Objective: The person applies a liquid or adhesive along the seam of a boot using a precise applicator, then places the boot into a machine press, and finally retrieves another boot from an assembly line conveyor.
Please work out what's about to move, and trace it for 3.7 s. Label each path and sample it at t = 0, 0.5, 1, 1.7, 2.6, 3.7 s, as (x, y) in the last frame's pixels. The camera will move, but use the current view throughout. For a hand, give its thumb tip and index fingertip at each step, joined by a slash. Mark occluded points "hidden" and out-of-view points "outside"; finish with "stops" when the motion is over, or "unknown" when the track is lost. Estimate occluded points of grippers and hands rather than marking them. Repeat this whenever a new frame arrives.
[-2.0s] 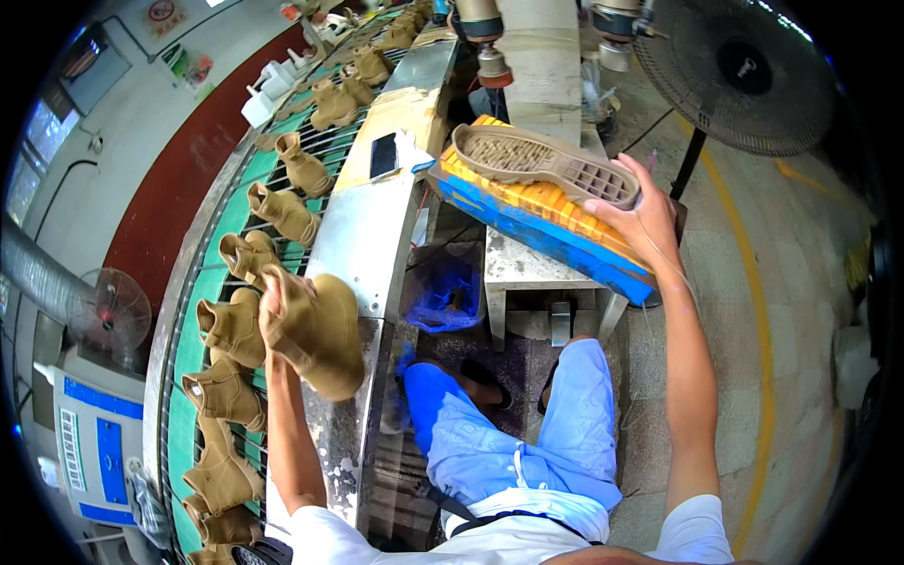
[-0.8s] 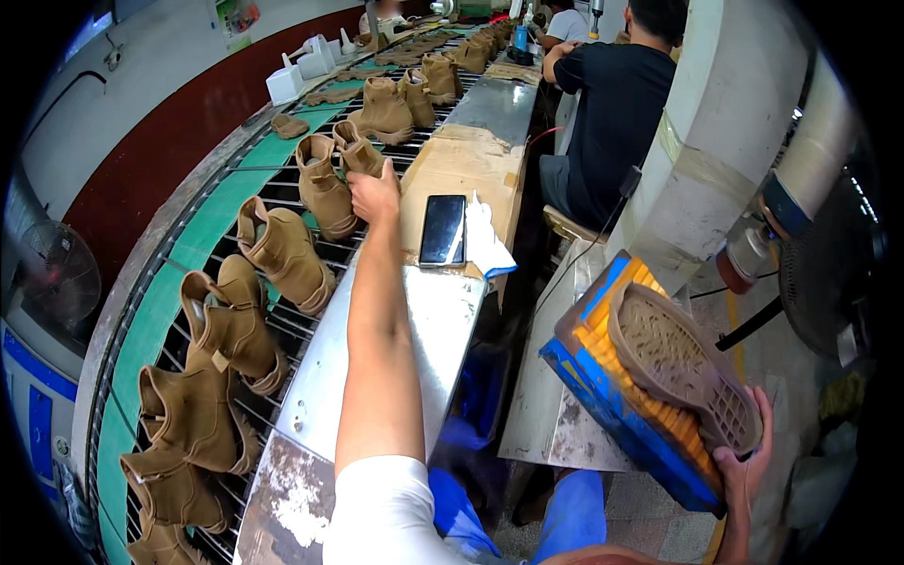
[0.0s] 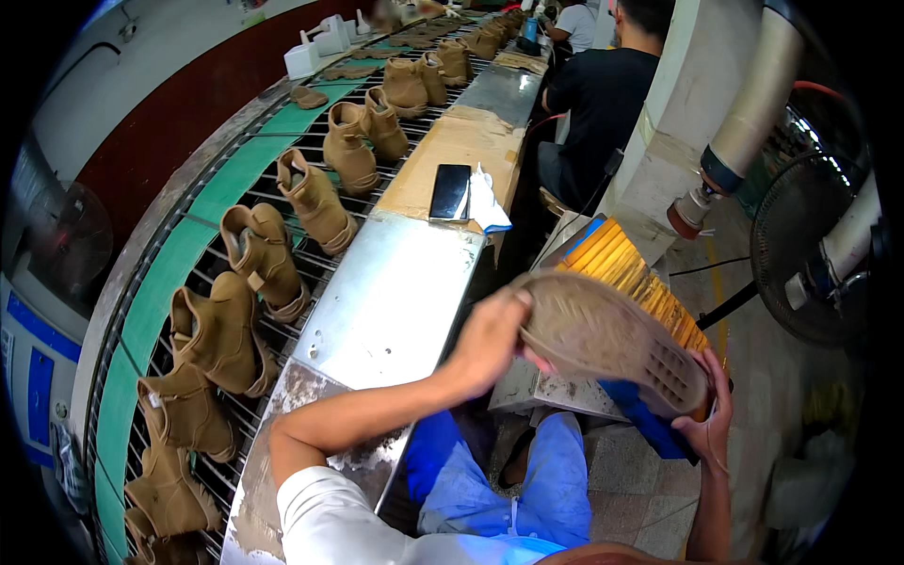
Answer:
brown rubber sole: (610, 339) (246, 134) (239, 153) hidden hidden hidden
tan suede boot upper: (315, 201) (315, 201) (297, 192) hidden (604, 501) (586, 526)
brown rubber sole: (340, 239) (340, 239) (333, 228) hidden (558, 529) (542, 522)
orange and blue rotating press platform: (629, 304) (627, 336) (622, 341) (621, 354) stops
left hand: (519, 286)/(541, 302) (282, 137)/(263, 154) (323, 201)/(284, 212) (664, 463)/(674, 378) (532, 505)/(569, 486) (572, 514)/(568, 492)
right hand: (682, 419)/(709, 348) (690, 391)/(701, 351) (680, 389)/(686, 356) (569, 477)/(651, 422) (592, 564)/(622, 535) outside/(609, 544)

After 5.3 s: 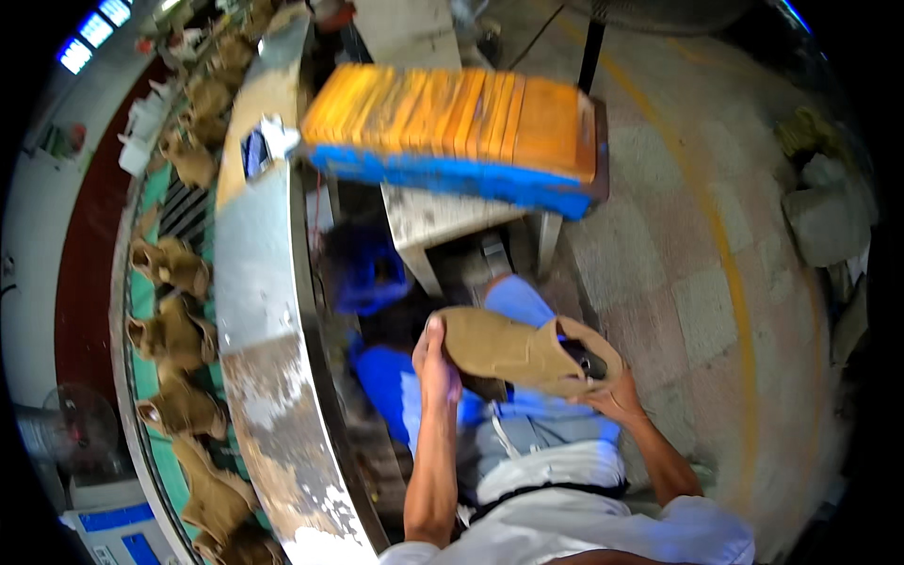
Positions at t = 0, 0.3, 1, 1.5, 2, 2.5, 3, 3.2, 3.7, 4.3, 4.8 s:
tan suede boot upper: (523, 353) (443, 67) (437, 48) (425, 53) (412, 70) stops
brown rubber sole: (487, 387) (472, 306) (427, 101) (421, 106) (468, 159) stops
thin pen-like applicator: hidden hidden (567, 101) (566, 103) (659, 213) (596, 265) (624, 259) (631, 246) (593, 260) (511, 269) (441, 210)
orange and blue rotating press platform: (452, 138) (452, 138) (452, 138) (452, 138) (446, 179) (465, 155) (464, 155) (465, 158) (444, 163) (448, 159) (428, 153)
left hand: (435, 312)/(446, 300) (285, 53)/(316, 61) (314, 43)/(333, 49) (300, 59)/(315, 63) (394, 220)/(361, 194) (615, 236)/(608, 197) (608, 248)/(616, 197) (597, 253)/(601, 202) (524, 272)/(521, 240) (405, 269)/(412, 257) (302, 226)/(301, 203)
right hand: (574, 398)/(584, 348) (535, 159)/(545, 84) (503, 100)/(512, 60) (502, 97)/(505, 61) (633, 191)/(601, 131) (565, 230)/(542, 201) (597, 217)/(578, 191) (591, 211)/(580, 184) (551, 238)/(535, 214) (476, 243)/(451, 221) (412, 184)/(387, 168)

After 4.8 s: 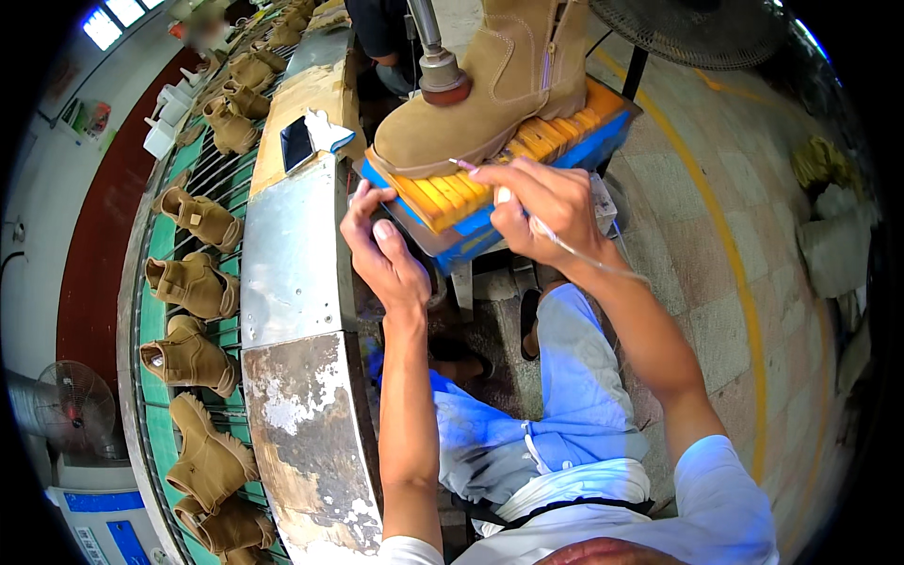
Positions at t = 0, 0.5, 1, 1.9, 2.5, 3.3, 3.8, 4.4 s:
tan suede boot upper: (487, 92) (487, 92) (487, 92) (487, 92) (487, 92) (487, 92) (487, 92) (522, 77)
brown rubber sole: (487, 150) (487, 150) (487, 150) (487, 150) (487, 150) (487, 150) (487, 150) (545, 158)
thin pen-like applicator: (534, 222) (562, 172) (593, 179) (643, 195) (566, 220) (601, 202) (699, 227) (652, 270)
orange and blue rotating press platform: (501, 169) (503, 158) (502, 158) (514, 176) (496, 182) (513, 169) (511, 170) (518, 180)
left hand: (382, 219)/(378, 196) (448, 184)/(366, 148) (440, 183)/(362, 142) (566, 276)/(572, 263) (377, 228)/(390, 218) (361, 188)/(370, 170) (347, 163)/(355, 147) (513, 170)/(490, 139)
right hand: (506, 193)/(487, 173) (542, 148)/(523, 130) (577, 155)/(559, 133) (600, 169)/(590, 159) (534, 192)/(520, 172) (584, 168)/(572, 151) (682, 189)/(669, 175) (538, 182)/(571, 132)

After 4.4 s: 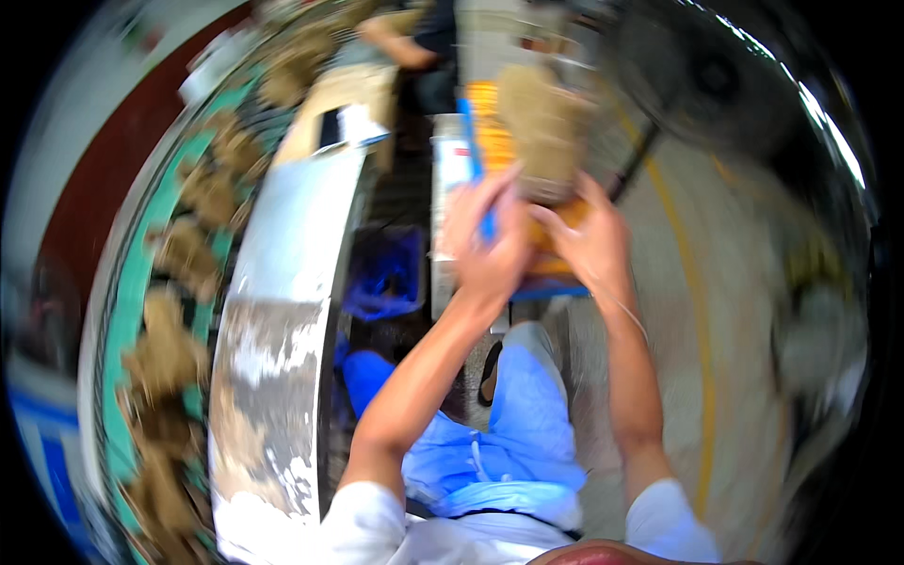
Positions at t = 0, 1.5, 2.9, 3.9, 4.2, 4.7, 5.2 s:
tan suede boot upper: (544, 127) (275, 197) (276, 106) stops
brown rubber sole: (548, 191) (494, 134) (448, 149) (192, 152) stops
tan suede boot upper: (209, 195) (209, 195) (209, 195) (233, 165) (219, 160) (320, 285) (502, 365)
brown rubber sole: hidden hidden (228, 177) (268, 197) (260, 186) (326, 371) (448, 395)
thin pen-like applicator: (621, 308) hidden hidden (528, 164) (521, 162) (567, 263) (600, 364)
orange and blue rotating press platform: (523, 205) (498, 190) (485, 195) (498, 170) (505, 170) (593, 273) (593, 273)
left hand: (521, 196)/(508, 167) (298, 249)/(280, 240) (294, 108)/(329, 116) (260, 173)/(221, 185) (244, 165)/(219, 178) (359, 348)/(283, 312) (439, 377)/(467, 348)
right hand: (537, 216)/(573, 181) (576, 199)/(616, 176) (491, 162)/(522, 119) (497, 176)/(494, 145) (492, 175)/(491, 142) (333, 341)/(351, 297) (553, 423)/(572, 363)

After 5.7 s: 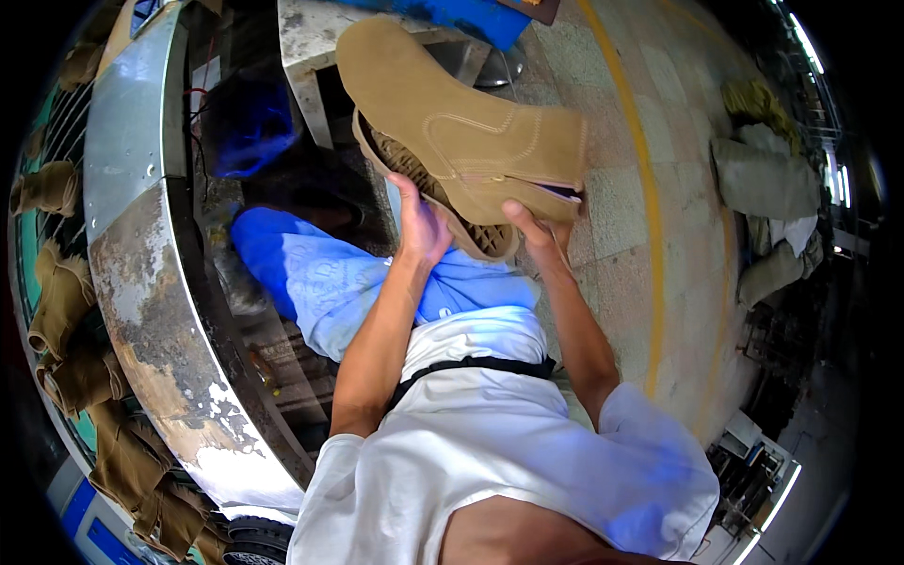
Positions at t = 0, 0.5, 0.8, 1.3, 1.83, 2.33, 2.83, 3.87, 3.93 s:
tan suede boot upper: (459, 134) (481, 190) (484, 188) (479, 202) (467, 221) (447, 219) hidden outside outside
brown rubber sole: (428, 198) (431, 211) (437, 220) (437, 237) (376, 161) (369, 49) outside outside outside
thin pen-like applicator: (557, 243) hidden hidden hidden (565, 251) (574, 138) outside outside outside
left hand: (388, 171)/(442, 143) (397, 172)/(442, 155) (438, 179)/(429, 163) (416, 177)/(399, 148) (403, 176)/(386, 141) (349, 177)/(350, 166) unknown
right hand: (505, 206)/(529, 165) (518, 244)/(540, 206) (524, 249)/(542, 219) (519, 274)/(532, 245) (508, 298)/(521, 254) (495, 276)/(506, 229) outside outside outside

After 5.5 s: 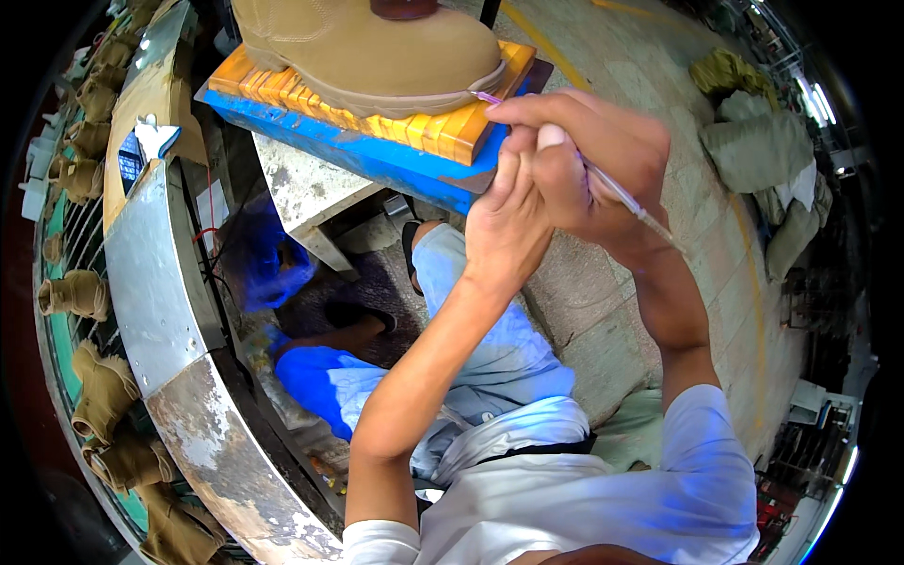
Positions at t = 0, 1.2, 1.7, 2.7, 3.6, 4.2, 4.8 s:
thin pen-like applicator: (593, 177) (445, 218) (371, 119) (477, 109) (449, 136) (377, 114) (428, 119)
orange and blue rotating press platform: (370, 124) (325, 168) (324, 121) (320, 118) (326, 155) (313, 134) (328, 120)
left hand: (542, 188)/(548, 136) (314, 252)/(302, 236) (200, 171)/(159, 171) (223, 154)/(155, 143) (260, 258)/(260, 237) (176, 195)/(187, 174) (170, 188)/(182, 168)
right hand: (543, 135)/(511, 113) (387, 178)/(349, 172) (331, 97)/(306, 85) (435, 83)/(416, 65) (379, 110)/(347, 108) (334, 88)/(314, 75) (390, 87)/(377, 63)

